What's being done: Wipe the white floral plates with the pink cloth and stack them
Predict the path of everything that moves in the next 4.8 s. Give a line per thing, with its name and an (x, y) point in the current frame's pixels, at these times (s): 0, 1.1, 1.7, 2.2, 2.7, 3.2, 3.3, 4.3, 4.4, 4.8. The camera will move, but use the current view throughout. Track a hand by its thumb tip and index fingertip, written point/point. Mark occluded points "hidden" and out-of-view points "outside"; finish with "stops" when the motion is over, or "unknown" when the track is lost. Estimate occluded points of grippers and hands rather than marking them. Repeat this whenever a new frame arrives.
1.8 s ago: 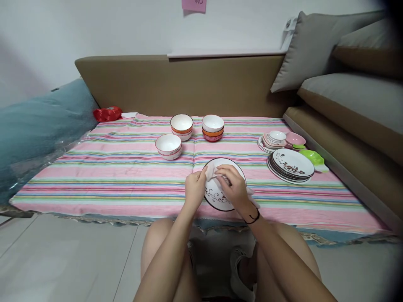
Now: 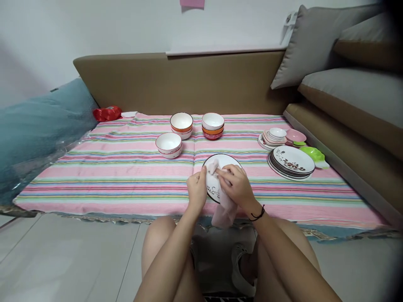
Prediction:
white floral plate with dark rim: (221, 178) (222, 185) (216, 165) (218, 175) (218, 185) (217, 179) (218, 180) (214, 160) (216, 159) (241, 170)
pink cloth: (224, 201) (227, 197) (219, 195) (235, 184) (239, 193) (234, 203) (234, 204) (224, 195) (227, 194) hidden
left hand: (205, 167)/(200, 183) (211, 168)/(205, 185) (205, 167)/(204, 177) (199, 166)/(197, 180) (202, 167)/(195, 180) stops
right hand: (221, 177)/(214, 171) (228, 175)/(223, 173) (216, 182)/(208, 179) (239, 168)/(231, 164) (237, 164)/(231, 164) unknown

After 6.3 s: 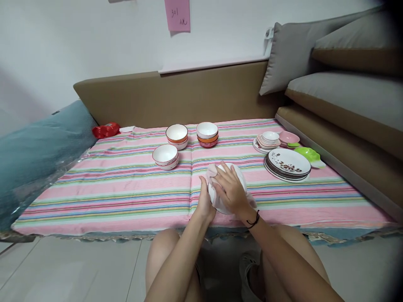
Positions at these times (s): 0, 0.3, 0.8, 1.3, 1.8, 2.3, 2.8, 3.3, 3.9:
white floral plate with dark rim: (227, 188) (226, 185) (223, 180) (205, 178) (206, 188) stops
pink cloth: (220, 185) (237, 186) (210, 179) (234, 186) (247, 182) (230, 204) (229, 192) (249, 185) (269, 184)
left hand: (204, 175)/(220, 171) (208, 173)/(220, 170) (202, 173)/(216, 169) (190, 170)/(201, 170) (229, 194)/(225, 195) (236, 186)/(228, 178) (222, 177)/(215, 166) (215, 177)/(208, 168) (212, 176)/(211, 173)
right hand: (215, 184)/(209, 175) (240, 167)/(232, 162) (212, 188)/(205, 181) (247, 159)/(236, 155) (258, 160)/(245, 150) (231, 174)/(225, 171) (242, 174)/(237, 173) (286, 162)/(273, 160) (235, 194)/(238, 196)

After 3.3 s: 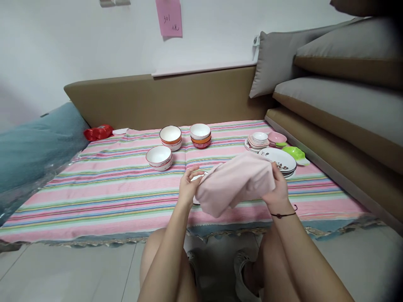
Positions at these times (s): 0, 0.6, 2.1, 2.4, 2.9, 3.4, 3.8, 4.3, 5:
white floral plate with dark rim: (198, 188) (198, 188) (198, 188) (200, 188) (192, 186) (198, 180) (256, 153) (282, 160) (280, 159)
pink cloth: (235, 182) (252, 181) (245, 193) (243, 190) (245, 186) stops
left hand: (206, 176)/(199, 168) (203, 175)/(203, 173) (225, 197)/(224, 197) (188, 188)/(183, 188) (179, 183)/(178, 183) (178, 179)/(177, 180) (185, 179)/(187, 179) (212, 192)/(215, 192) (214, 197)/(217, 196)
right hand: (270, 160)/(259, 158) (226, 192)/(228, 194) unknown

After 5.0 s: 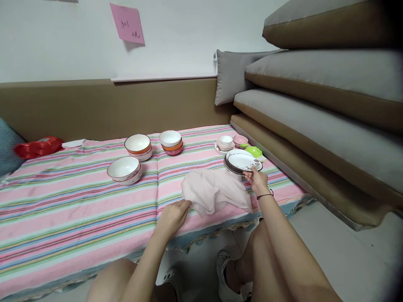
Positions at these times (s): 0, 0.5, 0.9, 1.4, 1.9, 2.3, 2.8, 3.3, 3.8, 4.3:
white floral plate with dark rim: (244, 161) (241, 160) (240, 157) (241, 157) (239, 156) (240, 155) (241, 158) (242, 157) (237, 155) (195, 185)
left hand: (187, 207)/(190, 206) (186, 206)/(191, 198) (186, 206)/(191, 199) (185, 206)/(190, 200) (184, 209)/(190, 203) (180, 202)/(186, 196) (175, 201)/(180, 195) (176, 201)/(183, 195) (179, 199)/(184, 193) (184, 192)/(184, 191)
right hand: (251, 168)/(251, 169) (249, 169)/(247, 169) (250, 170)/(250, 169) (258, 169)/(260, 168) (241, 162)/(244, 155) (237, 164)/(236, 162) (254, 161)/(261, 161) (250, 162)/(253, 161) (247, 157)/(247, 158) (209, 177)/(206, 177)

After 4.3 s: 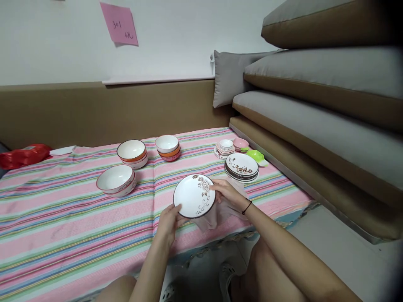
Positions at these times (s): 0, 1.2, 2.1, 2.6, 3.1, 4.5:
white floral plate with dark rim: (195, 196) (204, 195) (204, 195) (204, 195) (204, 198) (246, 168)
small stack of white plates with brown flowers: (242, 165) (242, 165) (241, 163) (236, 157) (184, 179) (160, 191)
left hand: (183, 204)/(182, 203) (226, 168)/(228, 168) (233, 164)/(232, 166) (230, 164)/(222, 160) (181, 187)/(176, 176) (154, 201)/(146, 187)

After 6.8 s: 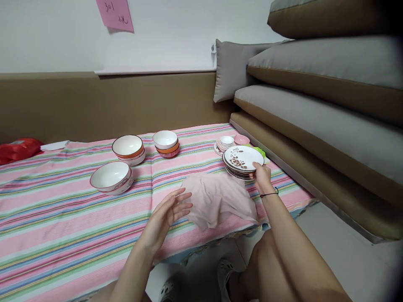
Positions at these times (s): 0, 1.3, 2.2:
left hand: (176, 195)/(186, 189) (179, 202)/(184, 200) (177, 203)/(178, 201)
right hand: (252, 163)/(252, 163) (253, 167)/(254, 169) (280, 163)/(275, 166)

